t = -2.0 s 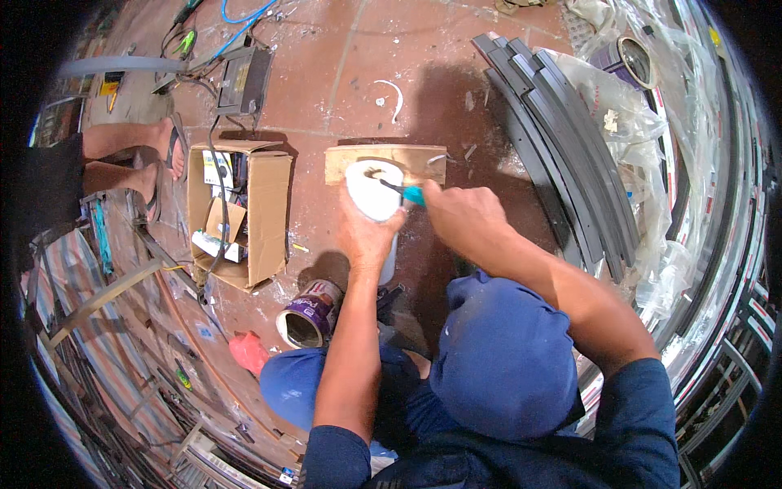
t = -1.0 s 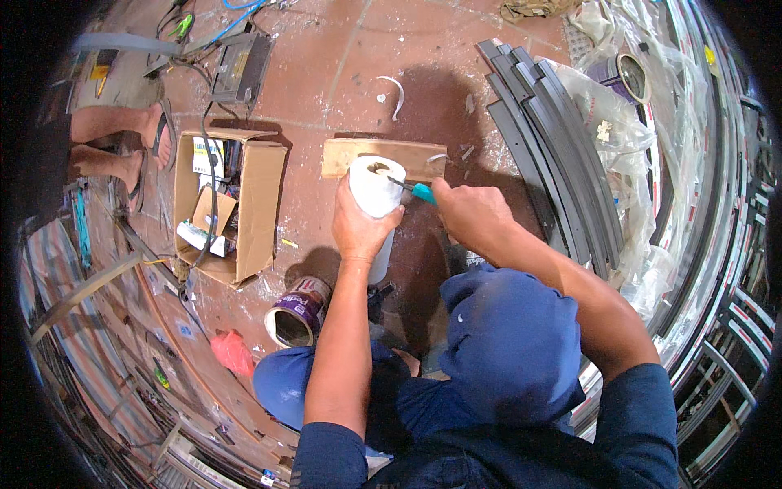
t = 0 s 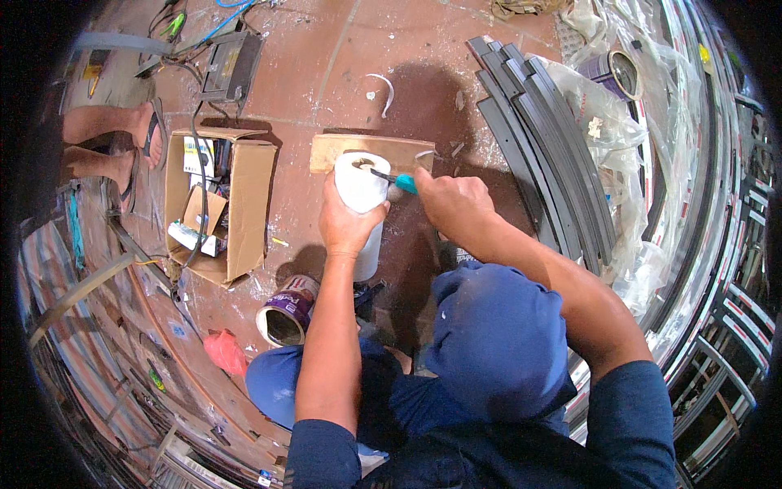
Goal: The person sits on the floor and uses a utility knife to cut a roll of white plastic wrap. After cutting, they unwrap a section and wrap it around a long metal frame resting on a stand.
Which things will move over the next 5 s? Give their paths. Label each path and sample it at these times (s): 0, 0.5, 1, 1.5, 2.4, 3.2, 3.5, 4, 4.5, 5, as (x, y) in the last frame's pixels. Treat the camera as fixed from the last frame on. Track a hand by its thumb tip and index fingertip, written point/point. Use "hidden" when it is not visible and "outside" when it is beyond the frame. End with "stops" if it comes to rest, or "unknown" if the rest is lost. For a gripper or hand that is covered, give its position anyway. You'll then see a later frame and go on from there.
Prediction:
roll of white plastic wrap: (363, 203) (363, 199) (358, 203) (362, 202) (362, 200) (362, 199) (352, 223) (363, 434) (384, 433) (396, 438)
teal utility knife: (407, 183) (418, 182) (403, 176) (400, 187) (407, 192) (465, 162) (607, 163) (417, 438) (436, 431) (452, 423)
left hand: (387, 203)/(342, 168) (386, 202)/(342, 166) (376, 203)/(341, 165) (387, 203)/(343, 161) (385, 200)/(332, 172) (383, 198)/(336, 169) (394, 240)/(309, 195) (421, 428)/(314, 415) (429, 415)/(332, 425) (438, 415)/(341, 442)
right hand: (431, 194)/(432, 186) (437, 191)/(438, 182) (426, 183)/(427, 177) (421, 197)/(424, 187) (429, 201)/(429, 190) (461, 177)/(475, 167) (573, 162)/(570, 166) (394, 455)/(357, 415) (414, 449)/(383, 413) (426, 444)/(386, 415)

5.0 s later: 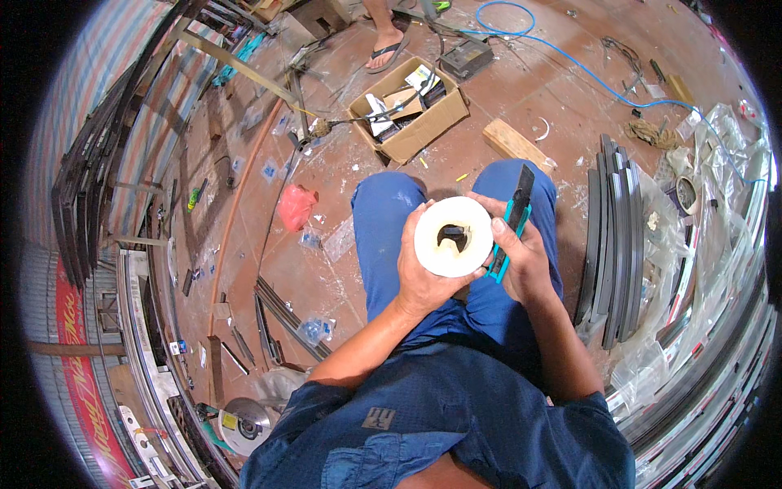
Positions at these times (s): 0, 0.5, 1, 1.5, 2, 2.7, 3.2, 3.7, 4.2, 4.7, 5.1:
roll of white plastic wrap: (453, 237) (457, 239) (461, 240) (451, 241) (450, 243) (451, 239) (452, 240) (451, 232) (443, 239) (483, 185) (504, 187)
teal utility knife: (512, 225) (517, 225) (520, 224) (511, 228) (511, 230) (514, 226) (513, 225) (512, 221) (503, 232) (654, 196) (572, 201)
left hand: (478, 269)/(419, 207) (483, 274)/(419, 207) (453, 269)/(428, 209) (409, 244)/(421, 209) (419, 259)/(421, 211) (445, 282)/(422, 211) (464, 289)/(421, 206) (481, 273)/(424, 198) (475, 278)/(419, 205) (495, 206)/(469, 157) (520, 190)/(512, 164)
right hand: (491, 219)/(474, 199) (498, 217)/(479, 198) (504, 219)/(483, 203) (493, 228)/(476, 206) (492, 237)/(473, 212) (494, 236)/(477, 212) (494, 232)/(478, 211) (493, 226)/(478, 202) (486, 240)/(469, 214) (661, 181)/(643, 164) (566, 206)/(574, 202)

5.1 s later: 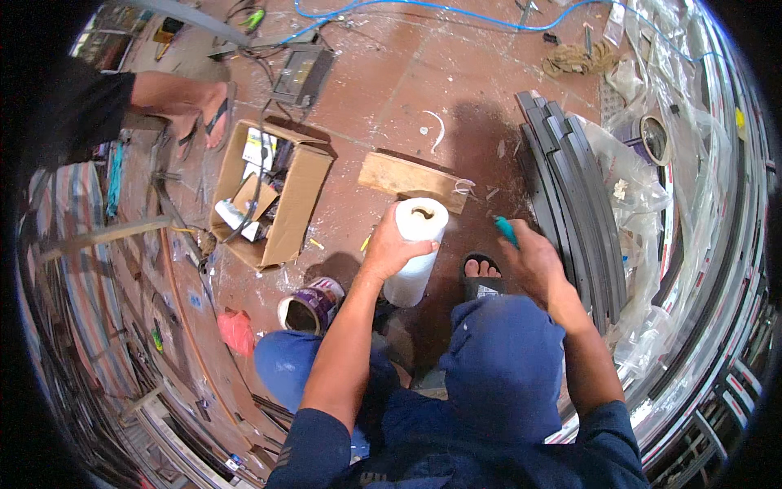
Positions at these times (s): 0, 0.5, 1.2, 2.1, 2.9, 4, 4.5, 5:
roll of white plastic wrap: (414, 248) (406, 228) stops
teal utility knife: (507, 231) (457, 226) (465, 221) (470, 239) (451, 217) stops
left hand: (434, 244)/(411, 206) (434, 230)/(385, 196) (430, 233)/(381, 197) stops
right hand: (502, 243)/(510, 229) (471, 237)/(469, 224) (476, 234)/(476, 225) (478, 257)/(484, 241) (467, 228)/(464, 219) (470, 230)/(473, 222) (467, 237)/(470, 221) (467, 229)/(470, 220)

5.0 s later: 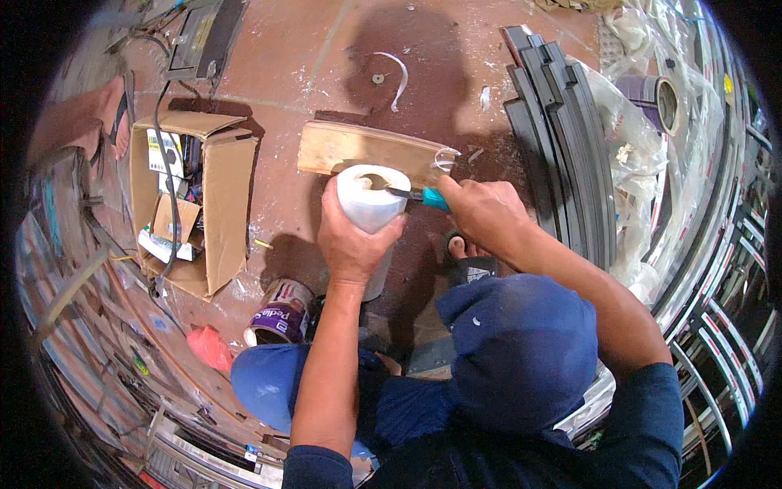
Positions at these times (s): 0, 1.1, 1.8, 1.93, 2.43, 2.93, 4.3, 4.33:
roll of white plastic wrap: (374, 219) (368, 218) (365, 225) (362, 220) (361, 217) (366, 218) (358, 227) (358, 225)
teal utility knife: (435, 198) (441, 198) (430, 194) (449, 187) (434, 196) (437, 196) (425, 198) (432, 192)
left hand: (401, 217)/(338, 176) (398, 218)/(342, 171) (392, 215)/(341, 170) (388, 214)/(340, 167) (392, 210)/(325, 169) (397, 220)/(337, 176) (386, 229)/(334, 182) (385, 227)/(334, 179)

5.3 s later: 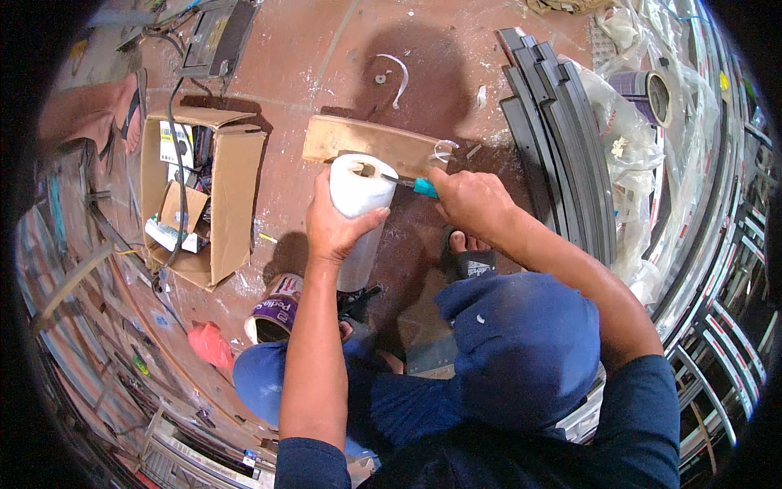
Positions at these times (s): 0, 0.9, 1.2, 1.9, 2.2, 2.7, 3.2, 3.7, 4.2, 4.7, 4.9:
roll of white plastic wrap: (360, 213) (358, 212) (358, 211) (370, 224) (290, 304) (262, 412) (309, 379) (443, 401) hidden hidden hidden
teal utility knife: (426, 188) (418, 181) (431, 178) (437, 174) (411, 160) (403, 200) (403, 200) hidden hidden hidden hidden
left hand: (385, 211)/(339, 166) (383, 209)/(336, 164) (382, 206)/(339, 161) (398, 217)/(342, 173) (301, 298)/(227, 263) (216, 436)/(199, 381) (239, 370)/(268, 309) (392, 380)/(364, 331) unknown
right hand: (438, 201)/(441, 186) (434, 192)/(439, 181) (443, 192)/(450, 183) (443, 163)/(440, 178) (413, 156)/(417, 164) (418, 177)/(423, 170) (343, 434)/(324, 347) (468, 411)/(442, 375) unknown

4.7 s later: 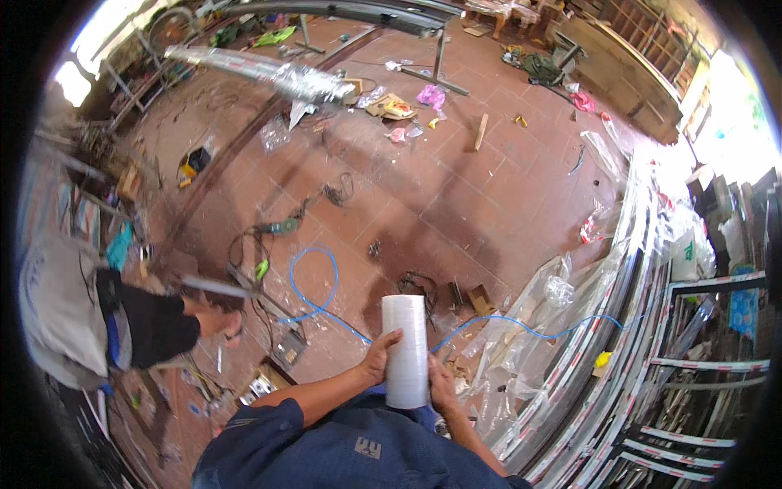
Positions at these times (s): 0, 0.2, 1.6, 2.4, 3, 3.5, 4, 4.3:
roll of white plastic wrap: (406, 351) (435, 296) (521, 50) (511, 20) (479, 14) (489, 11) (498, 10) (499, 9)
left hand: (400, 331)/(415, 335) (433, 271)/(445, 278) (511, 40)/(519, 51) (501, 18)/(516, 21) (465, 6)/(471, 11) (474, 10)/(481, 13) (482, 12)/(488, 14) (484, 10)/(489, 13)
right hand: (431, 361)/(423, 352) (462, 310)/(451, 304) (535, 49)/(536, 53) (521, 21)/(515, 11) (499, 18)/(496, 24) (500, 9)/(497, 5) (514, 8)/(511, 8) (516, 7)/(515, 7)

